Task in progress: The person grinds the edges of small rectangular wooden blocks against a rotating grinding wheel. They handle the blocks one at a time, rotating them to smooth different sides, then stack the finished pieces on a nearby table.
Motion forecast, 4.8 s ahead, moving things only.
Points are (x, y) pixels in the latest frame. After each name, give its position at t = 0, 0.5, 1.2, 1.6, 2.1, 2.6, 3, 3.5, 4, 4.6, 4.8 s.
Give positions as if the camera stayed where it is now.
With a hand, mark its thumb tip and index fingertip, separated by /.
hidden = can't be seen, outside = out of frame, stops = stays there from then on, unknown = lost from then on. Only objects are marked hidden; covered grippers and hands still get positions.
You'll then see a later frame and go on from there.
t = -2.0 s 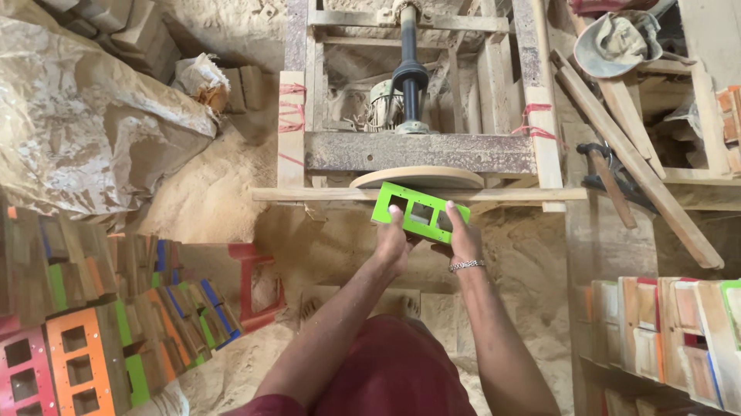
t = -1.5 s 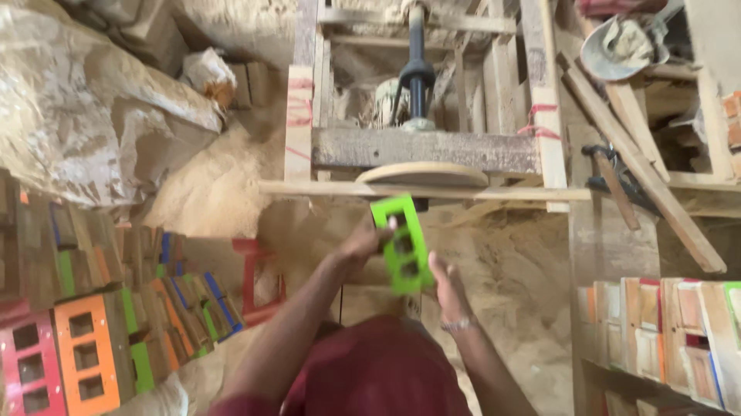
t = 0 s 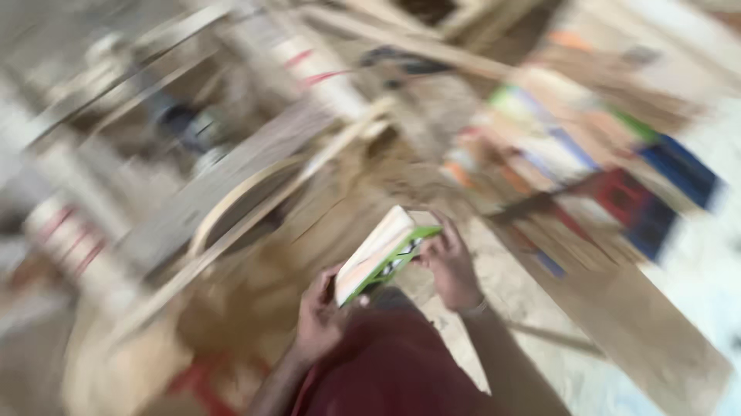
green-faced wooden block with three square holes: (384, 255) (603, 289) (643, 191) (620, 127) hidden hidden hidden hidden hidden hidden hidden
orange-faced wooden block with three square holes: outside outside outside outside outside outside (261, 371) (306, 262) (282, 255) (304, 187) (334, 205)
left hand: (363, 298)/(351, 270) (555, 293)/(551, 274) (418, 249)/(405, 259) (341, 308)/(343, 320) outside outside (284, 357)/(299, 349) (303, 280)/(306, 276) (279, 267)/(283, 264) (315, 193)/(319, 204) (343, 221)/(318, 240)
right hand: (423, 244)/(425, 214) (542, 321)/(605, 294) (612, 209)/(641, 195) (463, 226)/(471, 196) (351, 269)/(337, 253) (365, 287)/(352, 273) (325, 360)/(298, 330) (342, 234)/(333, 242) (305, 217)/(315, 242) (333, 151)/(336, 173) (350, 177)/(352, 178)

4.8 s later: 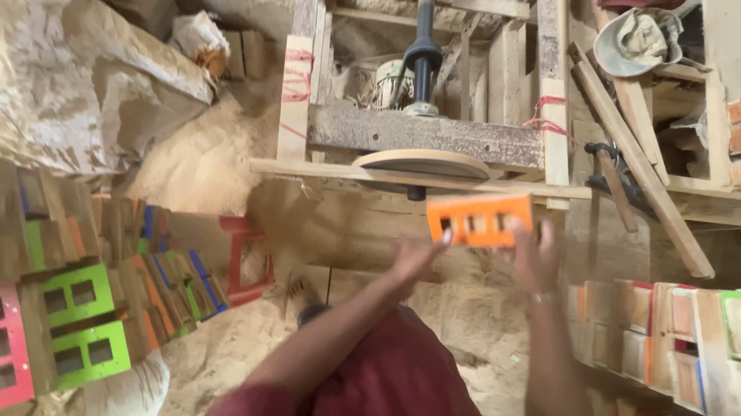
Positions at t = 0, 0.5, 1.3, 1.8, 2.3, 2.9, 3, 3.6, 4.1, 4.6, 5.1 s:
orange-faced wooden block with three square holes: (479, 222) (412, 222) (466, 230) (382, 193) (408, 199) (467, 255) (440, 260) (399, 219) (458, 217) (417, 213) (413, 211)
left hand: (449, 231)/(411, 217) (403, 214)/(407, 222) (459, 222)/(451, 214) (367, 201)/(365, 191) (399, 204)/(388, 196) (439, 259)/(416, 226) (428, 250)/(425, 232) (390, 199)/(392, 212) (453, 202)/(450, 212) (393, 203)/(398, 195) (399, 186)/(409, 191)
right hand: (509, 218)/(502, 217) (427, 209)/(413, 213) (475, 217)/(457, 224) (426, 201)/(407, 215) (451, 195)/(439, 221) (483, 248)/(490, 241) (455, 235)/(459, 233) (414, 197)/(401, 202) (475, 199)/(459, 208) (457, 210)/(443, 206) (443, 228)/(416, 230)

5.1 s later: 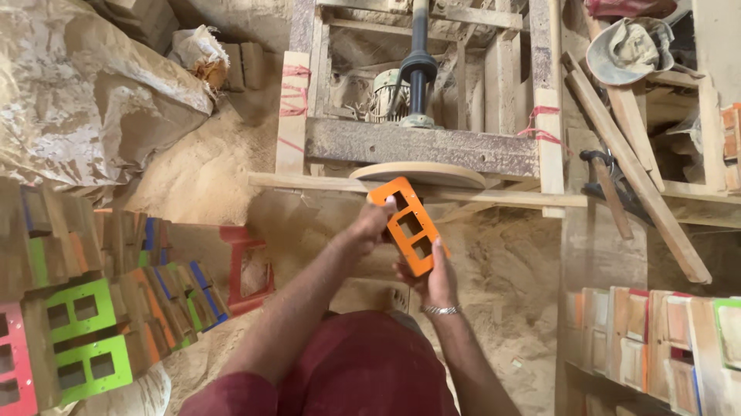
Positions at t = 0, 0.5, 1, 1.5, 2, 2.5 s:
orange-faced wooden block with three square holes: (410, 225) (394, 241) (390, 220) (405, 252) (419, 220) (397, 266)
left hand: (395, 200)/(405, 204) (387, 236)/(387, 233) (356, 225)/(371, 228) (371, 245)/(369, 235) (395, 203)/(407, 203) (405, 239)/(402, 233)
right hand: (440, 241)/(413, 243) (425, 213)/(411, 215) (421, 193)/(416, 201) (441, 244)/(430, 241) (450, 212)/(440, 221) (428, 239)/(413, 236)

